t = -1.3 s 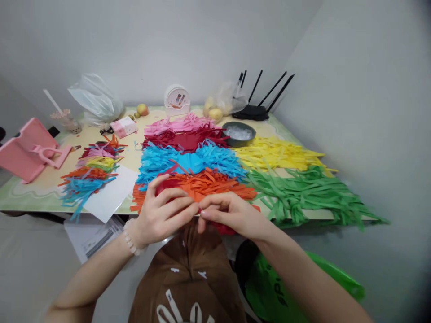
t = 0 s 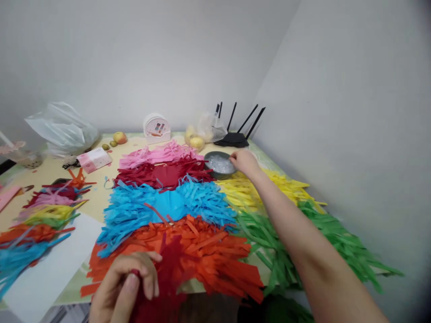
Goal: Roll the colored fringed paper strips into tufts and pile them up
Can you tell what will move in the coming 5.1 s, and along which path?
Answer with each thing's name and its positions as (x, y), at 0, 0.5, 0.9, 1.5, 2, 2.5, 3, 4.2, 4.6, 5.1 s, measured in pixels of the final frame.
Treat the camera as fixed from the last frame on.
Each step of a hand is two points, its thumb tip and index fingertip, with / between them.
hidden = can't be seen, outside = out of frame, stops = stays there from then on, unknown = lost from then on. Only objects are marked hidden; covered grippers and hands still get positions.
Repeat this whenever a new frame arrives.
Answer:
dark red fringed paper strip: (154, 280) (171, 284) (177, 266) (171, 294) (175, 305) (175, 309) outside (12, 283) stops
left hand: (134, 270)/(147, 278) (162, 266)/(165, 268) (163, 263)/(166, 266) outside outside outside outside (145, 173)/(148, 175) (172, 160)/(170, 156) (173, 159)/(170, 157)
right hand: (226, 157)/(226, 158) (222, 158)/(223, 157) (181, 244)/(182, 239) outside outside outside outside (168, 190)/(168, 193) (181, 155)/(179, 159) (175, 150)/(172, 152)

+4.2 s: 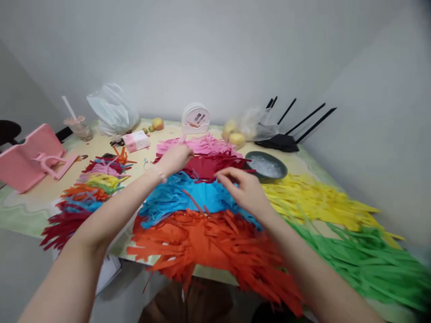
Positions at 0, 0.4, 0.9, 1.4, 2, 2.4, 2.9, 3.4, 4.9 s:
pink fringed paper strip: (197, 144) (191, 143) (203, 140) (198, 134) (124, 84) (172, 172) (216, 272) (225, 312) (221, 315)
left hand: (189, 158)/(190, 160) (207, 150)/(205, 145) (209, 148)/(205, 146) (192, 124)/(193, 125) (111, 70)/(113, 74) (167, 183)/(169, 186) (204, 271)/(201, 272) (205, 304)/(191, 303) (198, 298)/(202, 277)
right hand: (219, 178)/(215, 181) (225, 146)/(221, 149) (217, 140)/(211, 141) (198, 157)/(200, 152) (197, 151)/(199, 148) (173, 191)/(170, 165) (246, 284)/(233, 269) (291, 318)/(267, 268) outside

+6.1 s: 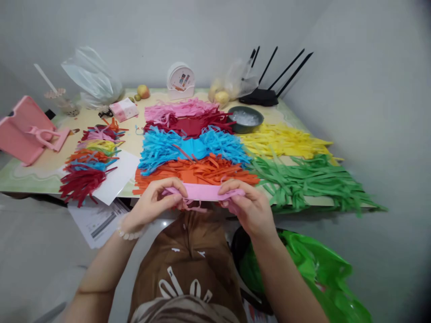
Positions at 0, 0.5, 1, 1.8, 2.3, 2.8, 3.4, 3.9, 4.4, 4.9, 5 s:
pink fringed paper strip: (203, 192) (202, 208) (202, 204) (200, 205) (200, 204) (203, 221) (189, 212) (192, 173) (198, 171) (203, 170) (199, 170)
left hand: (187, 196)/(185, 200) (187, 208)/(185, 211) (183, 206)/(188, 210) (187, 207)/(186, 210) (184, 211)/(188, 217) (201, 227)/(206, 231) (178, 218)/(192, 216) (187, 194)/(194, 187) unknown
right hand: (224, 196)/(218, 197) (217, 212)/(216, 212) (219, 212)/(215, 213) (216, 211)/(213, 210) (217, 214)/(213, 215) (222, 234)/(205, 239) (189, 219)/(191, 228) (193, 194)/(188, 194) (242, 105)/(243, 110) (231, 114)/(230, 115) (223, 124)/(222, 126)

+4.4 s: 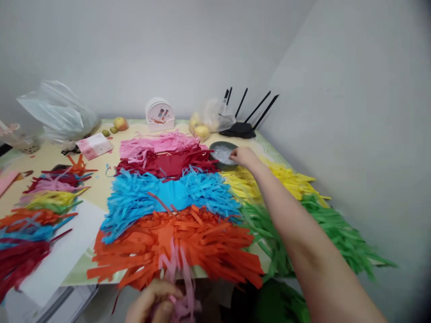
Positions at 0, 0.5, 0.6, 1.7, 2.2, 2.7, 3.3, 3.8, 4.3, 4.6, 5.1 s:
pink fringed paper strip: (165, 317) (175, 299) (169, 303) outside outside outside outside (2, 239) outside stops
right hand: (224, 147)/(226, 151) (213, 159)/(213, 160) (205, 177)/(204, 177) outside outside outside outside outside (301, 227)/(290, 222) (286, 186)/(286, 184) (290, 188)/(289, 182)

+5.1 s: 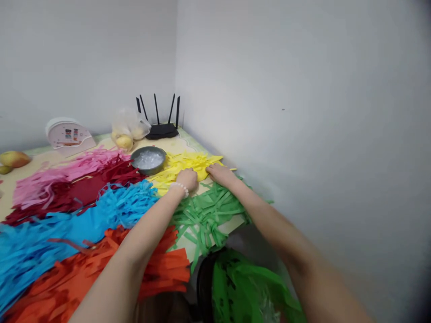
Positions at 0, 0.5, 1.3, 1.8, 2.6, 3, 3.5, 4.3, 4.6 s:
yellow fringed paper strip: (192, 167) (192, 168) (154, 146) (106, 184) (102, 278) (120, 297) (118, 299) stops
left hand: (199, 182)/(197, 176) (199, 175)/(195, 171) (129, 136)/(134, 140) outside outside unknown
right hand: (206, 177)/(206, 172) (210, 173)/(208, 170) (195, 166)/(196, 164) (105, 241)/(105, 208) outside outside unknown

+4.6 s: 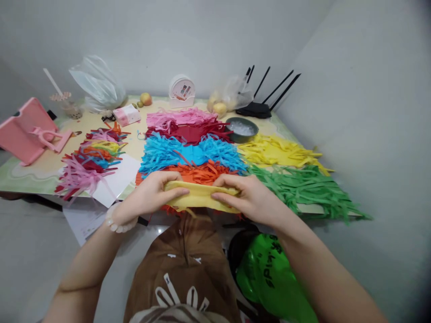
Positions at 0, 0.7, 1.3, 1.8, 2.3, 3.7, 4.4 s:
yellow fringed paper strip: (200, 196) (199, 191) (200, 193) (201, 196) (199, 193) (198, 201) (201, 204)
left hand: (190, 191)/(179, 196) (183, 192)/(170, 199) (167, 198)/(181, 198) (184, 194)/(181, 193) (180, 192)/(181, 197) (181, 205)/(187, 209) (191, 205)/(201, 208)
right hand: (213, 194)/(216, 197) (216, 195)/(219, 203) (218, 193)/(211, 187) (218, 195)/(218, 198) (223, 197)/(215, 199) (223, 205)/(212, 211) (204, 204)/(197, 211)

